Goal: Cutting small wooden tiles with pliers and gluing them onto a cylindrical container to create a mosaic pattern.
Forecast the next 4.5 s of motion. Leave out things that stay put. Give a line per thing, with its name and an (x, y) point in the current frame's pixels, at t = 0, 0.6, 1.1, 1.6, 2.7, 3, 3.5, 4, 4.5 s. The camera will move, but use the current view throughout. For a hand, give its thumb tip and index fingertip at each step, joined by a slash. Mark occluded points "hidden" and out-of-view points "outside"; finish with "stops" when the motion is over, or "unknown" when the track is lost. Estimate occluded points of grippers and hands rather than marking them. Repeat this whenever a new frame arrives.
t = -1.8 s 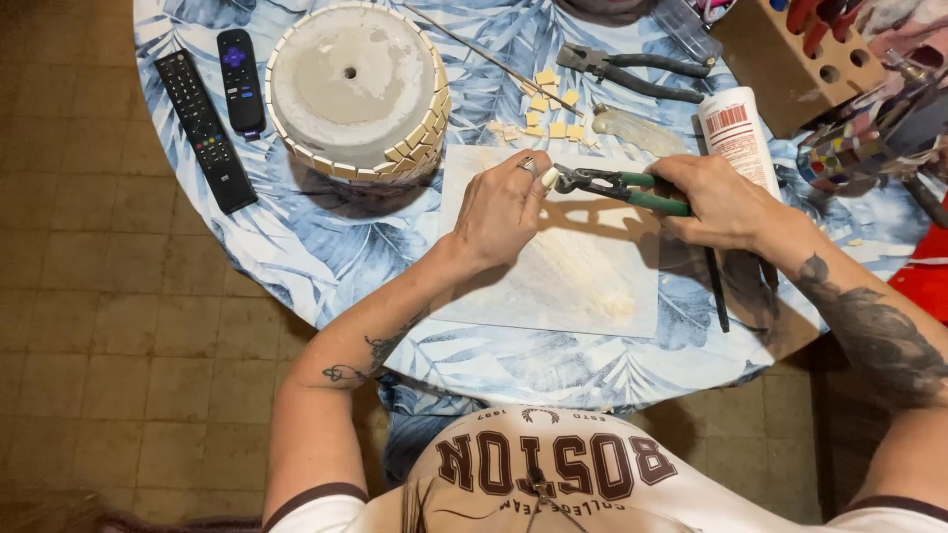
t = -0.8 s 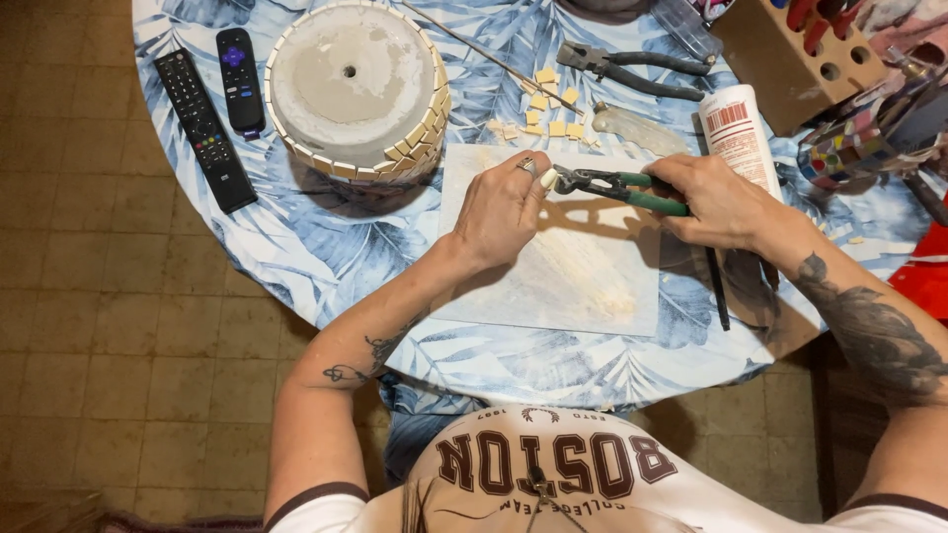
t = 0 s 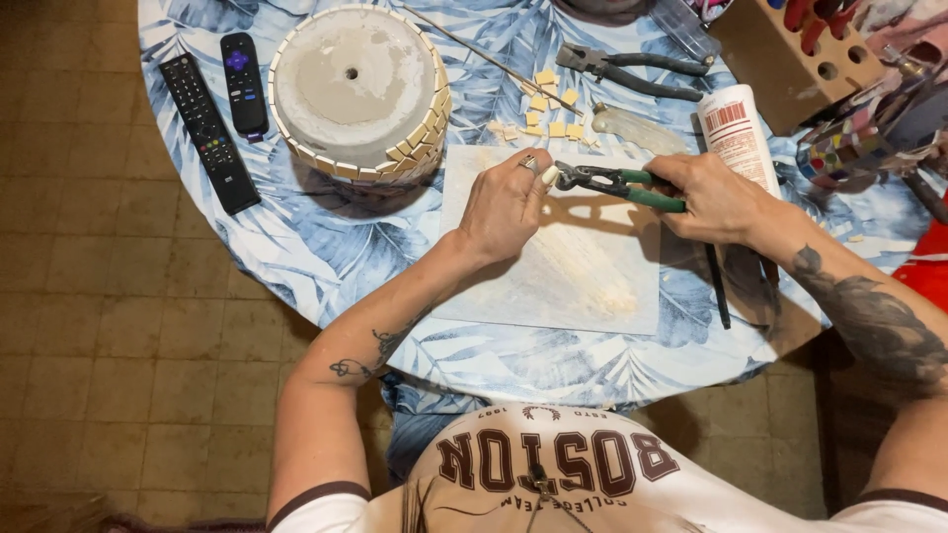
green-handled tile nippers: (615, 182) (619, 162) (792, 218) (815, 239) (807, 241) stops
sandpaper sheet: (550, 241) (550, 241) (550, 241) (550, 241) (574, 131) (580, 158) (562, 252) stops
left hand: (544, 171)/(544, 191) (554, 160)/(554, 174) (568, 161)/(574, 189) (502, 267)/(511, 261) (415, 346)/(447, 338) (433, 360)/(462, 351) (526, 326)/(531, 331) (566, 254)/(588, 257) (555, 276)/(567, 248)
right hand: (654, 205)/(656, 195) (663, 195)/(668, 178) (782, 258)/(827, 235) (793, 282)/(855, 267) (737, 130)/(741, 122) (733, 191)/(744, 178) (627, 360)/(626, 351) (600, 252)/(573, 276) (577, 260)/(570, 278)

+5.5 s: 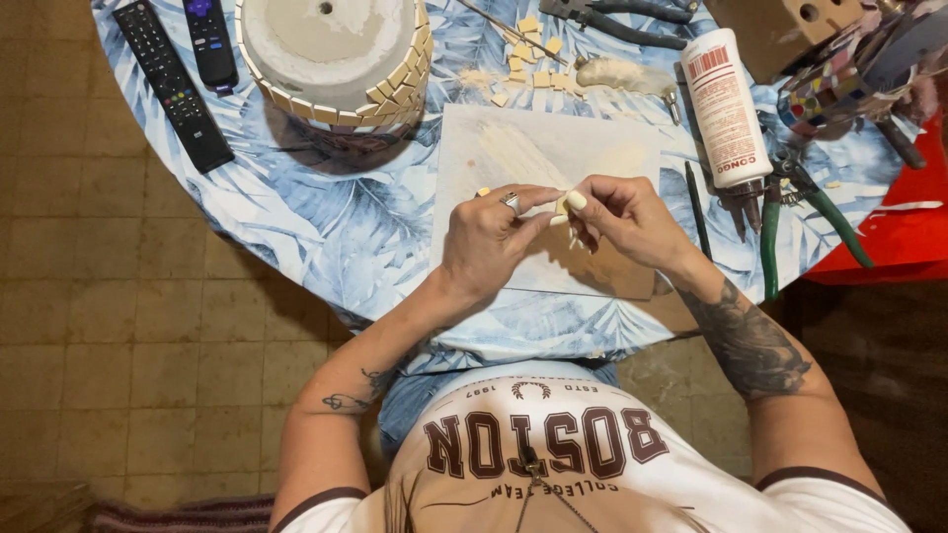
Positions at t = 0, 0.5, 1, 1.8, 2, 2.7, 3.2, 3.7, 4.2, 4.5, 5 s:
left hand: (547, 214)/(556, 195) (547, 266)/(554, 233) (552, 294)/(548, 248) (556, 320)/(550, 253) (555, 320)/(550, 248) (555, 318)/(550, 246) (555, 324)/(551, 246) (556, 323)/(552, 245) (563, 333)/(554, 250) (565, 329)/(554, 248) (560, 325)/(551, 248)
right hand: (569, 201)/(569, 224) (583, 226)/(595, 227) (500, 156)/(510, 161) (492, 155)/(500, 157) (597, 250)/(608, 249) (609, 256)/(621, 260) (543, 194)/(551, 200) (481, 133)/(490, 136) (623, 207)/(626, 228) (610, 192)/(614, 221) (503, 156)/(513, 163)

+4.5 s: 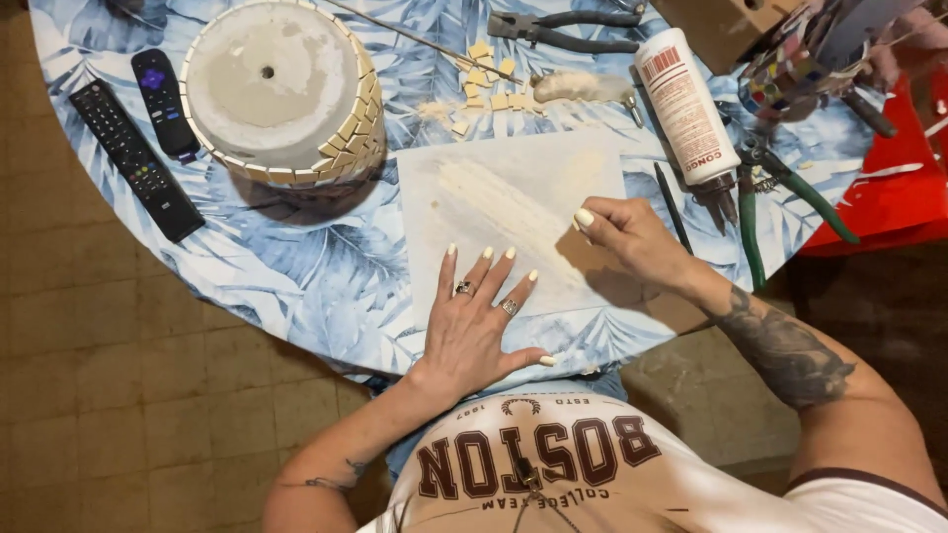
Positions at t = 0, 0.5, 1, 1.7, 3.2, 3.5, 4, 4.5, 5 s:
small cream mosaic tile: hidden hidden hidden hidden (564, 227) (550, 236) (539, 242) (541, 259) (544, 273)
left hand: (554, 358)/(533, 277) (549, 354)/(530, 277) (549, 361)/(528, 278) (549, 363)/(529, 280) (553, 277)/(544, 213) (535, 266)/(551, 217) (529, 246)/(545, 231) (541, 272)/(546, 241) (533, 277)/(536, 261)
right hand: (580, 214)/(589, 242) (471, 190)/(483, 194) (582, 265)/(594, 267) (572, 254)/(583, 258) (575, 223)/(557, 252) (557, 232)/(549, 265) (546, 239)/(533, 272) (542, 244)/(556, 283) (549, 257)/(571, 292)

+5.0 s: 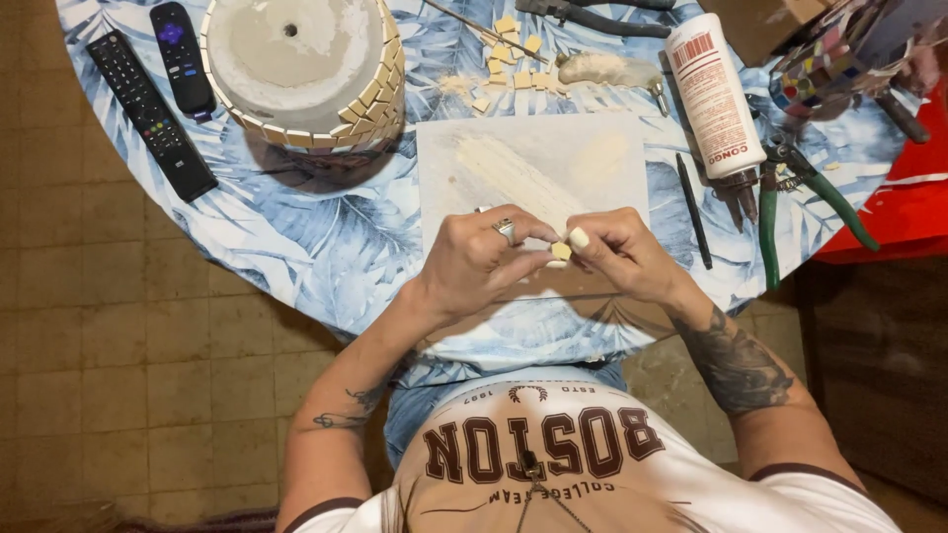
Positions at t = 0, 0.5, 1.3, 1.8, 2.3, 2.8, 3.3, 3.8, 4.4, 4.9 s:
left hand: (550, 255)/(554, 238) (544, 274)/(528, 251) (546, 330)/(540, 256) (550, 337)/(540, 258) stops
right hand: (568, 235)/(586, 273) (558, 232)/(566, 255) (511, 199)/(517, 197) (472, 174)/(482, 175) (577, 243)/(583, 245) (593, 261)/(605, 265) (503, 188)/(512, 189) (475, 165)/(484, 167) (507, 192)/(516, 193) (604, 256)/(615, 260)

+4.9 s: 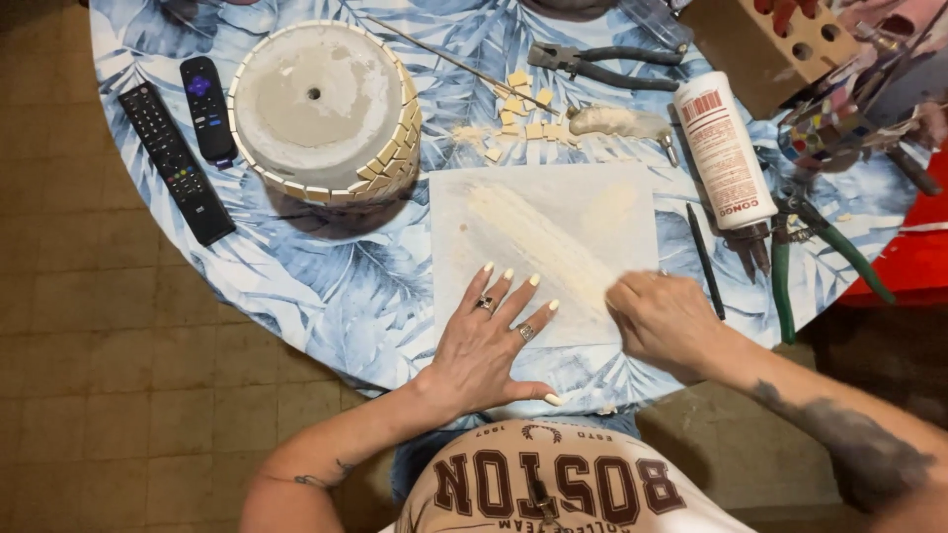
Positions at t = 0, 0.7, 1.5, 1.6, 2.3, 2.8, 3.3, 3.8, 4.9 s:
small cream mosaic tile: hidden hidden (588, 269) (586, 270) (574, 290) hidden hidden hidden hidden
left hand: (558, 401)/(554, 309) (569, 378)/(561, 306) (564, 285)/(591, 253) (566, 285)/(590, 253) (565, 300)/(575, 275) (569, 334)/(565, 294) (560, 375)/(559, 311) (565, 388)/(559, 311) (564, 399)/(557, 312)
right hand: (617, 310)/(628, 313) (633, 296)/(641, 302) (597, 259)/(592, 299) (594, 261)/(588, 301) (576, 270)/(589, 301) (590, 286)/(595, 300) (492, 215)/(507, 219) (596, 298)/(607, 304) (547, 260)/(563, 262)

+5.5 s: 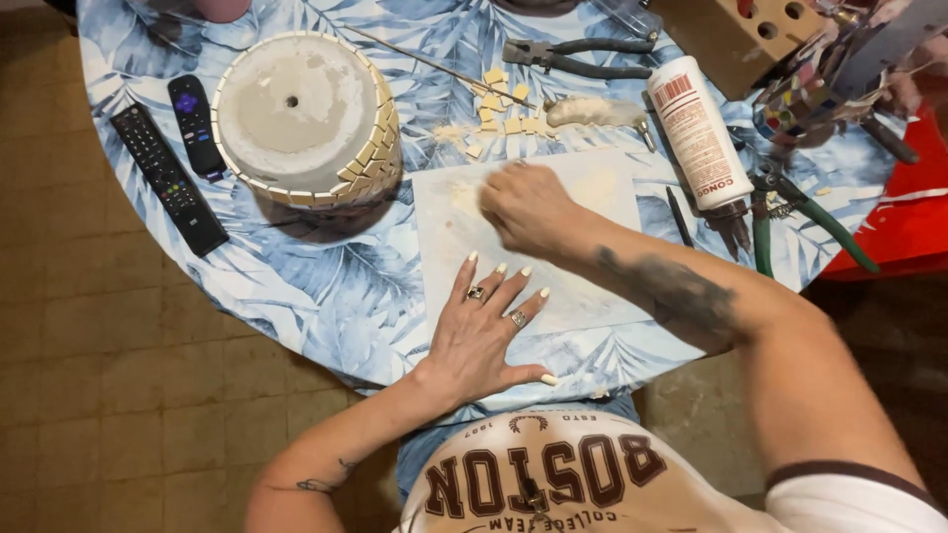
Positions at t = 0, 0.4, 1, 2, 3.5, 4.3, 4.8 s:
left hand: (553, 379)/(544, 295) (555, 381)/(546, 295) (557, 374)/(545, 298) (543, 277)/(559, 253) (547, 329)/(540, 279) (553, 352)/(537, 282) (552, 355)/(535, 284)
right hand: (483, 208)/(498, 211) (563, 261)/(578, 266) (622, 288)/(633, 292) (568, 256)/(574, 279) (575, 274)/(590, 277) (598, 285)/(612, 284) (503, 217)/(517, 217)

